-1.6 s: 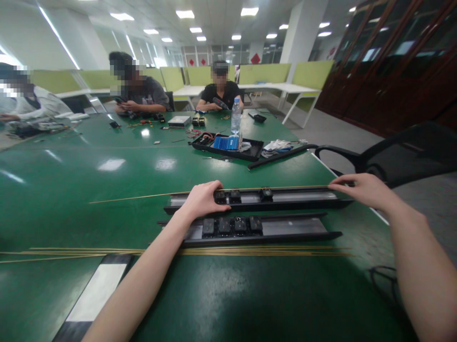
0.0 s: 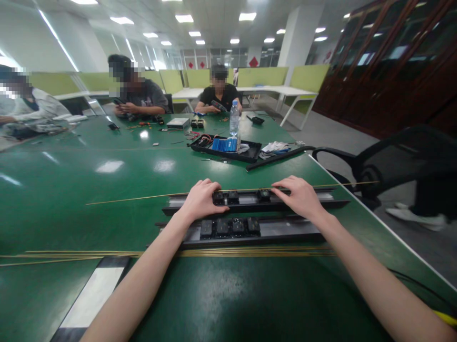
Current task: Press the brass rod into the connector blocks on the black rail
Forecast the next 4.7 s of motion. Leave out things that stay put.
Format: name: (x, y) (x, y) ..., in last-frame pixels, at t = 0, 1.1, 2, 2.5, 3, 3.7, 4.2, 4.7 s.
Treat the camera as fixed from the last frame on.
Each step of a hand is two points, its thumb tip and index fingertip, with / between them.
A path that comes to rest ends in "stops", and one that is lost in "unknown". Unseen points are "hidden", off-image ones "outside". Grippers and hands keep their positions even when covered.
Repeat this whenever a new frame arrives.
right hand: (273, 189)/(272, 189) (274, 188)/(271, 190) (280, 188)/(278, 189) (289, 187)/(286, 188) (295, 187)/(293, 188) (303, 186)/(303, 188) (307, 186)/(307, 188) (311, 186)/(311, 187)

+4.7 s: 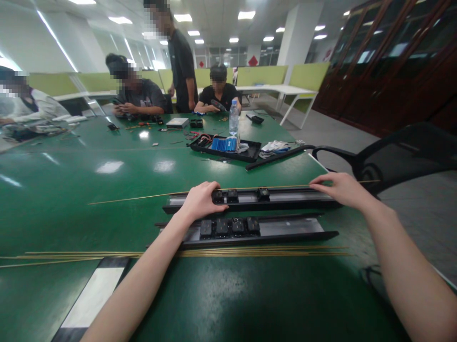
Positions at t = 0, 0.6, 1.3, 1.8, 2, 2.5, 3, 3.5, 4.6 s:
right hand: (311, 185)/(311, 187) (318, 185)/(318, 186) (326, 185)/(327, 186) (320, 181)/(320, 181) (315, 181)/(315, 181) (291, 186)/(286, 182) (283, 188)/(280, 187) (278, 189)/(273, 187) (275, 189)/(267, 189)

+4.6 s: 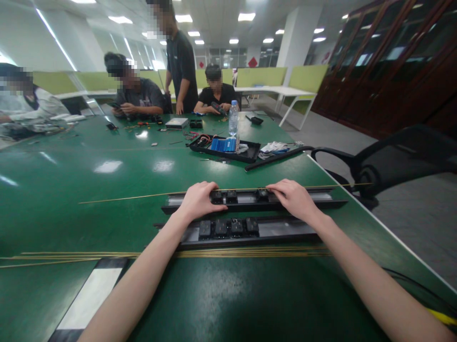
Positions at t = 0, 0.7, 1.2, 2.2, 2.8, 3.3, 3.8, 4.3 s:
right hand: (274, 190)/(266, 190) (277, 189)/(272, 188) (282, 188)/(278, 188) (295, 188)/(294, 189) (310, 187)/(311, 188) (318, 187)/(319, 188) unknown

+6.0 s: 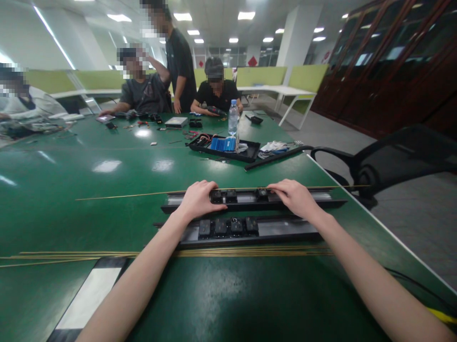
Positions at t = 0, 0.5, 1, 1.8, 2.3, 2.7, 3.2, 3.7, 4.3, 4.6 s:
left hand: (226, 207)/(217, 191) (226, 206)/(217, 191) (226, 206)/(217, 191) (225, 201)/(216, 192) (227, 204)/(217, 191) (226, 203)/(217, 191) (219, 197)/(210, 185) (207, 209)/(204, 193) (213, 210)/(207, 192) (213, 209)/(207, 193)
right hand: (275, 190)/(267, 189) (275, 190)/(266, 190) (275, 189)/(266, 188) (274, 189)/(272, 190) (278, 188)/(276, 190) (282, 188)/(280, 190) (281, 189)/(279, 187) (277, 188)/(274, 189) (279, 188)/(276, 189) (281, 188)/(278, 189)

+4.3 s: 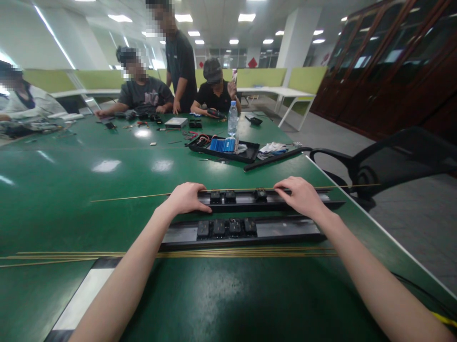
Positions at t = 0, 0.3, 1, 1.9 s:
right hand: (278, 189)/(275, 190) (280, 189)/(277, 190) (288, 188)/(286, 190) (272, 190)/(267, 190)

